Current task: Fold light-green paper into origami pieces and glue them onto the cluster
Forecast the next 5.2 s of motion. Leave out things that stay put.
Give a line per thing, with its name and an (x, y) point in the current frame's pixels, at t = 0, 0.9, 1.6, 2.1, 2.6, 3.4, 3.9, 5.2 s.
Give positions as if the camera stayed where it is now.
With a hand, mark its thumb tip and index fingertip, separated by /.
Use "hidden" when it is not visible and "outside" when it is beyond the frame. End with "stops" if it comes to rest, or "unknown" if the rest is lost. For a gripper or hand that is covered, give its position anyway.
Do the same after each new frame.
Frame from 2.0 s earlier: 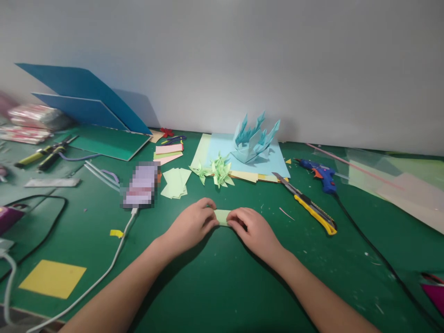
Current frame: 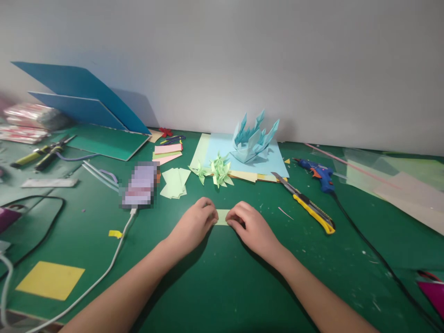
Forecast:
left hand: (213, 216)/(217, 222) (213, 219)/(222, 209) (214, 220)/(220, 221) (215, 220)/(220, 219) (217, 217)/(219, 224) (211, 214)/(211, 223) (212, 213)/(212, 219) (207, 219)/(213, 226)
right hand: (230, 219)/(228, 225) (228, 219)/(221, 209) (229, 215)/(223, 215) (228, 219)/(225, 226) stops

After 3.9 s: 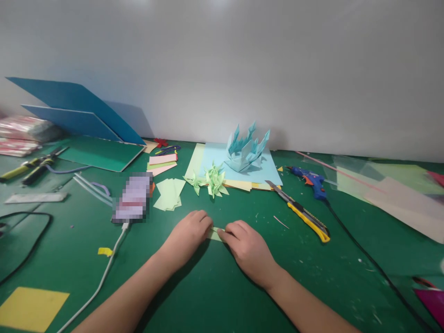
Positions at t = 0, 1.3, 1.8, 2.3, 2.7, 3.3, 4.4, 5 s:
light-green folded paper strip: (215, 235) (216, 234) (218, 235) (220, 235) (222, 236) (223, 237) (227, 239) (225, 234)
left hand: (208, 225)/(208, 231) (203, 231)/(210, 238) (206, 235)/(215, 240) (205, 235)/(214, 243) (210, 239)/(212, 247) (215, 234)/(217, 245) unknown
right hand: (222, 234)/(220, 237) (221, 236)/(220, 238) (225, 233)/(219, 235) (231, 235)/(223, 240) (232, 235)/(225, 243) (233, 236)/(225, 244) (238, 231)/(232, 236) (226, 237)/(222, 237)

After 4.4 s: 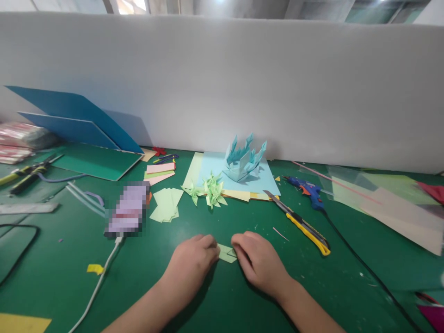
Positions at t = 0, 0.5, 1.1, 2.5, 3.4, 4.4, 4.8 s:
light-green folded paper strip: (226, 253) (224, 248) (223, 241) (223, 252) (226, 242) (223, 244) (222, 243)
right hand: (238, 245)/(231, 250) (225, 252)/(221, 251) (232, 241)/(224, 234) (230, 247)/(222, 247) (228, 244)/(234, 236) (226, 251)/(224, 256) (225, 250)/(225, 257)

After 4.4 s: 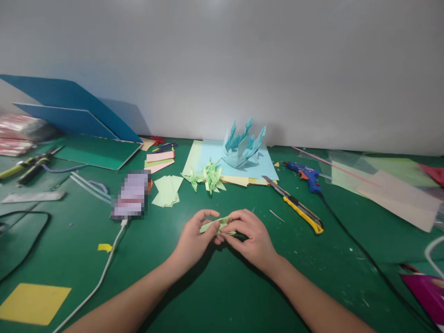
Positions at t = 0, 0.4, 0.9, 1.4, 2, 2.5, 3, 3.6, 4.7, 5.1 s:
left hand: (225, 221)/(219, 217) (225, 226)/(227, 222) (221, 221)/(221, 215) (218, 221)/(221, 217) (225, 222)/(223, 216) (225, 220)/(221, 216) (224, 225)/(220, 220) (226, 226)/(222, 228) (227, 226)/(220, 225) (230, 232)/(222, 231)
right hand: (223, 231)/(221, 235) (222, 230)/(223, 236) (222, 230)/(225, 223) (222, 234)/(220, 224) (221, 236)/(219, 229) (221, 232)/(225, 223) (224, 230)/(224, 229) (224, 228)/(223, 229) (226, 226)/(227, 233) (229, 228)/(235, 236)

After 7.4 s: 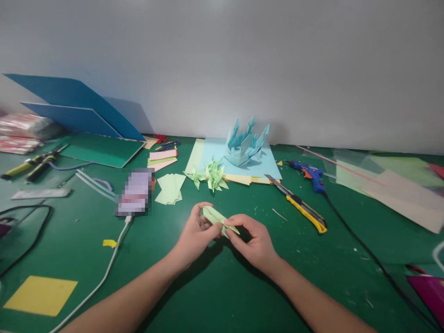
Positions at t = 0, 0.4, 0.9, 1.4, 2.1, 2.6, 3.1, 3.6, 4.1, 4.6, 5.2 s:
light-green folded paper strip: (219, 220) (221, 219) (221, 222) (223, 222) (215, 216) (216, 218) (219, 220) (218, 220) (226, 221) (225, 223) (225, 230)
left hand: (226, 223)/(212, 208) (225, 219)/(212, 211) (224, 221)/(206, 209) (229, 225)/(212, 210) (218, 212)/(201, 208) (221, 214)/(204, 208) (225, 219)/(206, 213) (223, 214)/(204, 210) (232, 223)/(221, 221) (227, 219)/(224, 222) (231, 223)/(223, 230)
right hand: (228, 229)/(224, 227) (228, 230)/(223, 230) (226, 225)/(229, 234) (223, 227)/(233, 240) (225, 223)/(225, 241) (221, 229)/(232, 239) (221, 228)/(227, 249) (221, 229)/(227, 246) (232, 218)/(230, 205) (231, 220)/(232, 218) (226, 225)/(226, 227)

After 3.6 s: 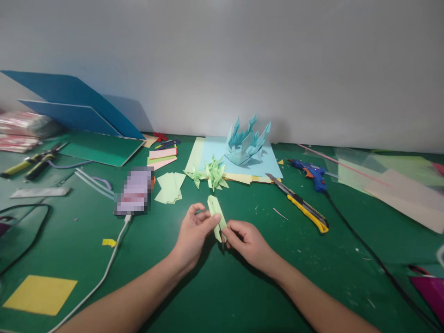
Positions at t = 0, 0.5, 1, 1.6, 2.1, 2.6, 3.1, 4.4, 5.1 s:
light-green folded paper strip: (218, 219) (226, 221) (225, 223) (225, 230) (227, 229) (222, 222) (223, 222) (220, 219) (218, 221)
left hand: (224, 213)/(204, 209) (232, 223)/(221, 220) (228, 218)/(224, 221) (231, 222)/(223, 230) (235, 226)/(225, 231) (227, 215)/(218, 221) (229, 220)/(227, 221) (227, 219)/(228, 215) (227, 225)/(225, 215)
right hand: (221, 228)/(228, 246) (232, 218)/(231, 204) (231, 220)/(232, 218) (226, 225)/(227, 226) (229, 225)/(228, 222) (229, 224)/(229, 228) (226, 227)/(225, 232) (241, 224)/(223, 220) (243, 228)/(220, 224)

